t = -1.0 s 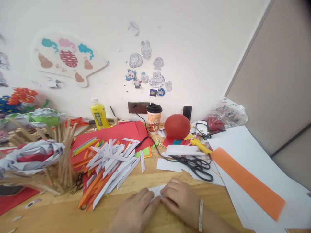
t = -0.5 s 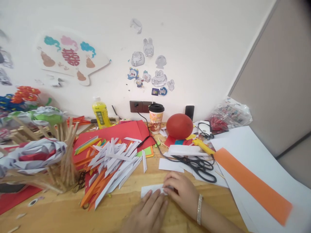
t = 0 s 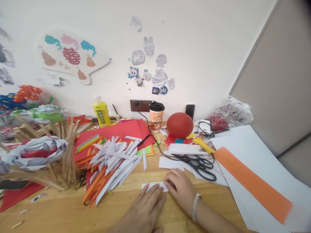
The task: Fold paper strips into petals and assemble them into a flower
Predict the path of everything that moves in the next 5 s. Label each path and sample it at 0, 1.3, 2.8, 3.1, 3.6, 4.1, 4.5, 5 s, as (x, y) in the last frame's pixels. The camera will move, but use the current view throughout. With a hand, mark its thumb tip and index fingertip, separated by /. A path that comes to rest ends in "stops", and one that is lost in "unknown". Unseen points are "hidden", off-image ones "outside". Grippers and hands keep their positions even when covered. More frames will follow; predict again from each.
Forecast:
white paper strip (petal): (155, 186) (159, 193) (160, 191) (160, 191) (160, 191) (157, 191) (155, 192) (158, 194)
left hand: (154, 227)/(168, 198) (148, 192)/(149, 197) (146, 191)/(150, 199) (146, 190)/(148, 199) (145, 190)/(149, 196) (148, 199)/(157, 195) (134, 199)/(144, 196) (137, 197)/(147, 198)
right hand: (166, 182)/(165, 186) (164, 194)/(166, 195) (162, 192)/(168, 185) (170, 186)/(171, 183) (168, 182)/(170, 187) (168, 183)/(169, 184) (168, 185)/(170, 182) (171, 198)/(170, 186)

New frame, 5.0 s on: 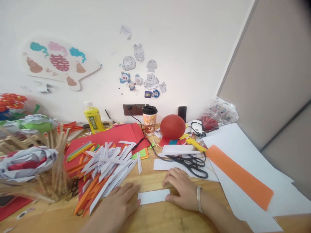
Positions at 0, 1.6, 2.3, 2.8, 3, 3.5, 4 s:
left hand: (132, 202)/(142, 201) (149, 208)/(150, 213) (148, 209)/(150, 216) (147, 216)/(150, 222) (146, 214)/(149, 220) (149, 209)/(151, 215) (151, 208)/(148, 212)
right hand: (167, 199)/(165, 188) (160, 209)/(161, 215) (154, 212)/(157, 207) (156, 218)/(158, 214) (153, 217)/(157, 211) (152, 214)/(158, 207) (151, 223)/(159, 206)

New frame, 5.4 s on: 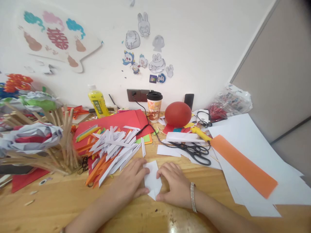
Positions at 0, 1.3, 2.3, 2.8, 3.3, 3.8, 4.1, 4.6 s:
white paper strip (petal): (153, 180) (155, 172) (155, 174) (156, 173) (156, 173) (156, 173) (158, 176) (156, 171)
left hand: (148, 187)/(147, 175) (148, 180)/(151, 178) (153, 181)/(153, 184) (154, 180)/(151, 183) (155, 180)/(151, 182) (148, 174)/(146, 166) (147, 176)/(156, 170) (147, 175)/(148, 176)
right hand: (157, 200)/(159, 179) (160, 188)/(159, 183) (157, 183)/(161, 182) (157, 184)/(162, 179) (163, 178)/(162, 176) (160, 187)/(162, 171) (168, 184)/(162, 169) (167, 170)/(169, 174)

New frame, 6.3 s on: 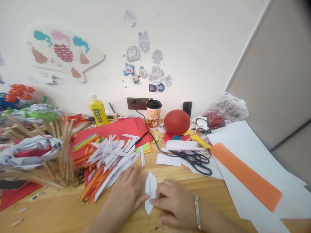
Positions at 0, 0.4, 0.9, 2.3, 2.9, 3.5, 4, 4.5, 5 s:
white paper strip (petal): (151, 192) (153, 191) (156, 186) (155, 182) (155, 182) (157, 184) (160, 182) (154, 183) (151, 186)
left hand: (147, 193)/(147, 175) (144, 183)/(147, 170) (144, 184)/(149, 185) (144, 186)/(145, 183) (144, 194)/(154, 187) (147, 187)/(152, 191) (152, 188)/(159, 184) (137, 206)/(148, 187) (141, 185)/(142, 183)
right hand: (156, 225)/(150, 206) (162, 193)/(158, 186) (165, 190)/(160, 185) (165, 179)/(169, 178) (167, 189)/(159, 186) (162, 184)/(159, 186) (162, 179)/(160, 182) (169, 189)/(162, 180) (163, 188)/(161, 188)

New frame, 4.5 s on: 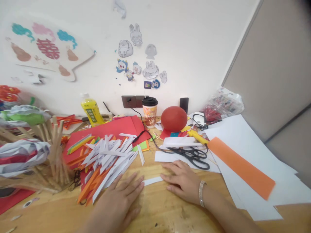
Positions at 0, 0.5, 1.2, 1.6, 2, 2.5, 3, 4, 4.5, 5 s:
white paper strip (petal): (153, 181) (150, 184) (155, 184) (155, 187) (156, 187) (157, 186) (157, 186) (157, 183) (156, 193) (141, 167)
left hand: (136, 205)/(146, 185) (139, 184)/(141, 182) (150, 187)/(151, 190) (153, 188)/(152, 195) (153, 190)/(152, 196) (151, 188)/(153, 193) (151, 189)/(153, 195) (148, 185)/(148, 195) unknown
right hand: (168, 186)/(161, 177) (162, 185)/(159, 185) (158, 186)/(157, 186) (156, 186)/(156, 190) (156, 189)/(157, 190) (157, 188)/(156, 188) (156, 187)/(157, 190) (160, 186)/(157, 189) (156, 190)/(157, 196) (167, 173)/(161, 170)

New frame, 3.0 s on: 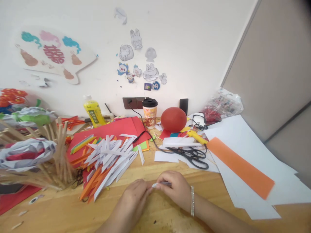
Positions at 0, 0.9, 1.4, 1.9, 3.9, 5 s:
white paper strip (petal): (156, 185) (157, 182) (155, 191) (141, 166) hidden hidden
right hand: (155, 186)/(157, 188) (160, 184)/(157, 187) (156, 188)/(157, 195) (166, 172)/(161, 169) (164, 188)/(164, 191) (163, 183)/(164, 179)

